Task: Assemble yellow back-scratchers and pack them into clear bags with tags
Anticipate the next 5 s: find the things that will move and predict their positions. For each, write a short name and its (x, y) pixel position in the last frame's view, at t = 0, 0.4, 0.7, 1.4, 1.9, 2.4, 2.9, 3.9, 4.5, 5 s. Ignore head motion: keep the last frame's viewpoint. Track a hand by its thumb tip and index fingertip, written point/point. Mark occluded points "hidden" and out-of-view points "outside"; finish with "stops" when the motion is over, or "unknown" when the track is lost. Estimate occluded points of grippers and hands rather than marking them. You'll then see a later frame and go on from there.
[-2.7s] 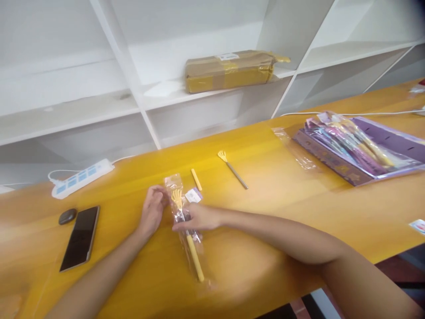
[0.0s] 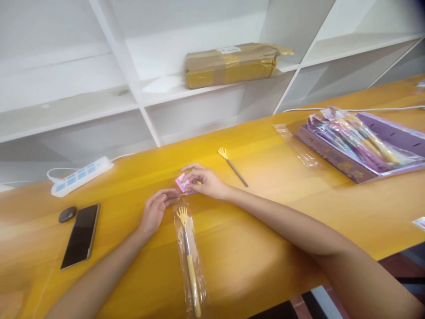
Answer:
small pink and white tag: (184, 183) (183, 185) (182, 187) (181, 192) (181, 193) (181, 200) stops
left hand: (167, 194)/(175, 192) (164, 192)/(174, 190) (164, 192)/(175, 189) (164, 193)/(175, 188) (164, 193)/(177, 188) (164, 194)/(176, 189) (164, 193)/(177, 188) (180, 200)/(180, 194) (182, 202)/(180, 200) (183, 203)/(180, 202)
right hand: (186, 187)/(183, 183) (185, 187)/(182, 183) (185, 189)/(180, 183) (186, 191)/(175, 187) (186, 192)/(180, 189) (188, 194)/(182, 195) (185, 191)/(185, 186) (187, 195)/(182, 194) (183, 205)/(184, 194) (183, 209)/(180, 196)

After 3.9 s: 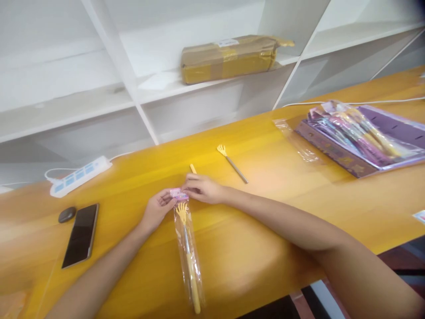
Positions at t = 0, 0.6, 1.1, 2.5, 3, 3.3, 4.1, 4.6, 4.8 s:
yellow back-scratcher in clear bag: (188, 251) (190, 255) (191, 260) (210, 219) (310, 157) (360, 126) (350, 130) stops
small pink and white tag: (180, 195) (180, 197) (182, 197) (188, 177) (299, 121) (347, 96) (322, 105) stops
telescopic metal rod with yellow claw: (232, 164) (232, 164) (232, 164) (232, 164) (232, 164) (232, 164) (231, 165) (196, 165) (191, 170)
yellow handle sleeve: (193, 169) (193, 169) (193, 169) (193, 169) (193, 169) (193, 169) (193, 169) (193, 169) (190, 180)
left hand: (179, 198)/(179, 192) (181, 200)/(178, 198) (181, 201)/(179, 201) (166, 190)/(170, 189) (169, 190)/(174, 188) (170, 191)/(174, 189) (172, 195)/(175, 195) (174, 196)/(176, 198) (177, 198)/(178, 199)
right hand: (185, 193)/(181, 193) (182, 203)/(183, 192) (182, 207)/(179, 194) (210, 225)/(211, 222) unknown

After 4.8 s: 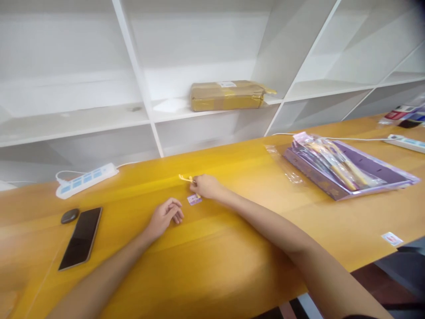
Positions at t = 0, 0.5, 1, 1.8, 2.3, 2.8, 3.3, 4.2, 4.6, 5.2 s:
telescopic metal rod with yellow claw: (195, 182) (191, 183) (200, 175) (201, 178) (202, 177) (201, 176) (200, 177) (197, 182) (196, 185) (192, 195)
yellow handle sleeve: (196, 188) (175, 204) (179, 205) (181, 207) (181, 206) (180, 207) (179, 208) (177, 208) stops
left hand: (180, 205)/(181, 207) (179, 206)/(182, 212) (179, 207)/(183, 214) (181, 209)/(184, 216) (180, 209)/(182, 217) (180, 208)/(179, 219) stops
right hand: (189, 186)/(195, 189) (184, 182)/(184, 190) (203, 160)/(199, 173) (206, 160)/(199, 174) (206, 162)/(198, 175) (203, 164)/(195, 179) (201, 166)/(194, 180) (200, 171)/(191, 185) (198, 176)/(189, 190) (190, 189)/(182, 204)

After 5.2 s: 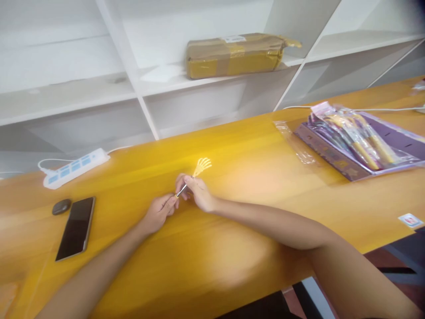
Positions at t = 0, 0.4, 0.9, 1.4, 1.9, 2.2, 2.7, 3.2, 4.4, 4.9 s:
telescopic metal rod with yellow claw: (189, 182) (186, 180) (190, 178) (189, 185) (188, 191) (187, 190) (187, 183) (261, 149) (273, 153) (235, 153)
yellow handle sleeve: (171, 200) (170, 198) (173, 200) (173, 203) (174, 205) (174, 204) (174, 201) (181, 211) (184, 216) (181, 211)
left hand: (175, 197)/(175, 209) (174, 195)/(175, 207) (177, 196)/(177, 207) (178, 199)/(178, 210) (180, 200)/(179, 213) (181, 200)/(179, 213) (181, 198)/(186, 200) (189, 210)/(190, 216) (190, 214)/(182, 226) (187, 207)/(180, 220)
right hand: (185, 176)/(178, 193) (182, 173)/(175, 187) (197, 155)/(183, 172) (198, 163)/(186, 183) (194, 169)/(184, 190) (191, 171)/(182, 192) (191, 158)/(178, 179) (360, 77)/(340, 101) (360, 78)/(365, 89) (278, 80)/(277, 94)

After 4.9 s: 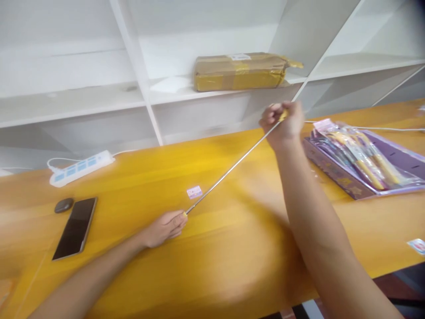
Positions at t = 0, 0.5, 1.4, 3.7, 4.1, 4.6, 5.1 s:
telescopic metal rod with yellow claw: (236, 164) (189, 196) (189, 188) (289, 158) (200, 179) (191, 199) (189, 193)
yellow handle sleeve: (180, 218) (178, 213) (176, 208) (183, 224) (178, 214) (178, 216) (178, 212)
left hand: (186, 214)/(179, 227) (182, 208)/(178, 221) (182, 204)/(177, 217) (189, 221)/(180, 234) (183, 208)/(178, 223) (184, 212)/(179, 226) (184, 206)/(178, 220)
right hand: (281, 97)/(280, 110) (190, 174)/(183, 196) (189, 162)/(185, 183) unknown

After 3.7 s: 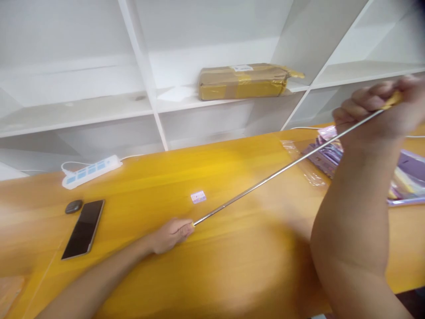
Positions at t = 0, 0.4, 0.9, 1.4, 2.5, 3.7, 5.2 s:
telescopic metal rod with yellow claw: (292, 164) (204, 183) (195, 203) (193, 197) (214, 172) (269, 169) (195, 195)
yellow handle sleeve: (187, 228) (182, 217) (182, 219) (182, 215) (182, 211) (186, 223) (182, 211)
left hand: (193, 225)/(183, 237) (187, 212)/(182, 226) (188, 215)/(182, 230) (188, 210)/(182, 224) (186, 209)/(179, 221) (191, 221)/(181, 234) (187, 208)/(181, 220)

